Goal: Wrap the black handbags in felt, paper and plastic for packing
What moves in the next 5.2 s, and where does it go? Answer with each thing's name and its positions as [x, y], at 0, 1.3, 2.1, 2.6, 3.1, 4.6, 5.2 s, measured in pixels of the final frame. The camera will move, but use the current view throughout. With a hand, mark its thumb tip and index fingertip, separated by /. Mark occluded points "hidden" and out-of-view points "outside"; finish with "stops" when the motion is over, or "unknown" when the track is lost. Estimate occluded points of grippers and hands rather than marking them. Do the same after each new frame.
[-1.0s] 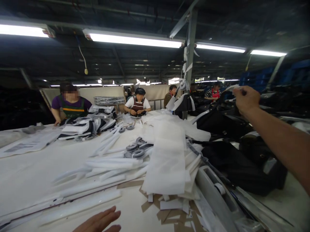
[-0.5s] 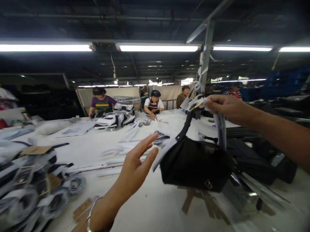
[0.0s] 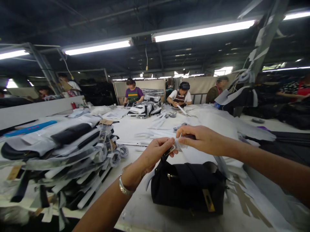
black handbag: [188, 187] [179, 189] [178, 189] [183, 188] [188, 189] [185, 195] [188, 190]
left hand: [175, 138]/[178, 152] [167, 150]/[169, 138] [167, 147]/[173, 142] [161, 158]/[167, 161] [179, 157]/[177, 137] [175, 164]/[174, 160] [182, 161]/[185, 161]
right hand: [179, 139]/[180, 140] [180, 152]/[175, 147] [175, 161]/[170, 152] [204, 147]/[186, 135] [205, 151]/[194, 140] [206, 172]/[203, 166] [193, 168]/[184, 169]

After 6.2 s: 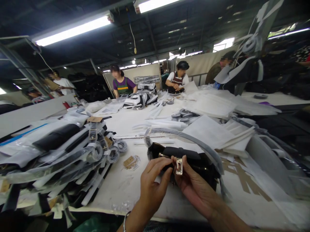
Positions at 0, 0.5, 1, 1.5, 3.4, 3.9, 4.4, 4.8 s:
black handbag: [186, 166] [187, 167] [186, 168] [187, 168] [185, 170] [185, 168] [187, 174] [187, 174]
left hand: [169, 169]/[171, 162] [175, 171]/[176, 169] [172, 175]/[175, 175] [176, 176]/[178, 179] outside [161, 208]/[162, 213] [161, 184]/[162, 182] [161, 184]/[163, 187]
right hand: [182, 157]/[176, 156] [182, 160]/[176, 159] [180, 161]/[175, 162] [180, 169]/[172, 176] [182, 172]/[175, 178] [178, 170]/[170, 168] [165, 175]/[164, 169] [163, 176]/[163, 172]

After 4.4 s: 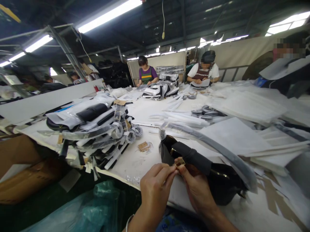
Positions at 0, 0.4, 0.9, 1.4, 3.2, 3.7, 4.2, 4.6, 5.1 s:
black handbag: [202, 170] [202, 170] [203, 167] [201, 169] [198, 169] [190, 182] [186, 179] [187, 171] [185, 171]
left hand: [174, 171]/[176, 169] [174, 171]/[176, 174] [167, 176]/[169, 177] [174, 169]/[175, 170] [163, 156]/[158, 143] [162, 148]/[160, 141] [177, 198]/[189, 183] [177, 200]/[190, 184] [184, 197]/[192, 184]
right hand: [180, 165]/[179, 159] [177, 165]/[176, 162] [186, 160]/[181, 160] [177, 166]/[176, 161] [241, 194]/[253, 180] [219, 163]/[221, 155] [207, 201]/[190, 179] [201, 202]/[190, 178] [241, 131]/[258, 119]

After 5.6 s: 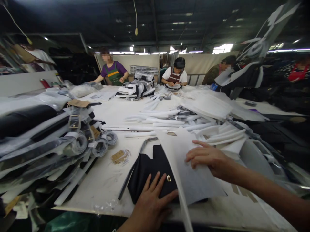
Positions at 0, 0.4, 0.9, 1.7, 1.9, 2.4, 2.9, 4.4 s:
black handbag: [155, 177] [166, 172] stops
thin white felt sheet: [189, 171] [169, 176] [165, 172] [166, 173] [166, 172] [169, 174] [167, 172] [168, 163]
left hand: [169, 209]/[177, 192] [171, 214]/[176, 194] [170, 213]/[176, 193] [161, 220]/[170, 200] [174, 202]/[173, 199] [168, 194]/[170, 177] [167, 194]/[168, 177] [157, 170]/[159, 162]
right hand: [197, 163]/[194, 171] [213, 190]/[191, 180] [182, 197]/[165, 180] [184, 195]/[167, 187] [186, 195]/[168, 188] [185, 208]/[172, 187] [179, 197]/[169, 184] unknown

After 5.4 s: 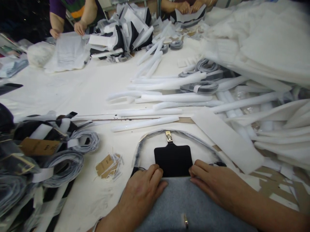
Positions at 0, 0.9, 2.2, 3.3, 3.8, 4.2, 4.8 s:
black handbag: [178, 193] [178, 193] [181, 210] [176, 201] [171, 197] [180, 204] [179, 201]
thin white felt sheet: [182, 206] outside outside stops
rectangular white foam pad: [227, 142] [227, 142] [227, 142] [227, 142] [227, 142] [218, 135] [183, 227]
left hand: [163, 183]/[161, 177] outside/[184, 205] outside outside outside outside outside
right hand: [193, 179]/[193, 180] [197, 204]/[190, 176] outside/[182, 226] outside/[182, 224] [185, 231]/[185, 223] [228, 156]/[223, 137] outside

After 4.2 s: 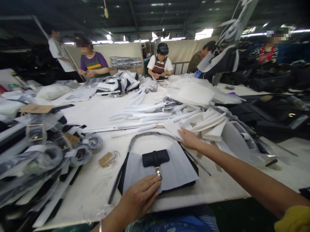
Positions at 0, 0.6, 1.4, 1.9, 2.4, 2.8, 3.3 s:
rectangular white foam pad: [175, 130] [157, 174] [160, 173] [162, 173] [159, 170] stops
long white foam roll: [134, 131] [134, 131] [134, 131] [133, 130] [163, 192] [170, 209] [172, 203]
left hand: [155, 194]/[162, 183] [155, 196]/[160, 186] [165, 191]/[165, 172] [168, 195]/[166, 172] [158, 185]/[165, 170] [168, 199]/[166, 169] [162, 190]/[166, 171]
right hand: [180, 139]/[176, 129] [178, 183]/[155, 180] [172, 148]/[170, 153] [143, 131]/[143, 126] [204, 160]/[194, 153] [194, 186]/[183, 184] [195, 188]/[189, 184]

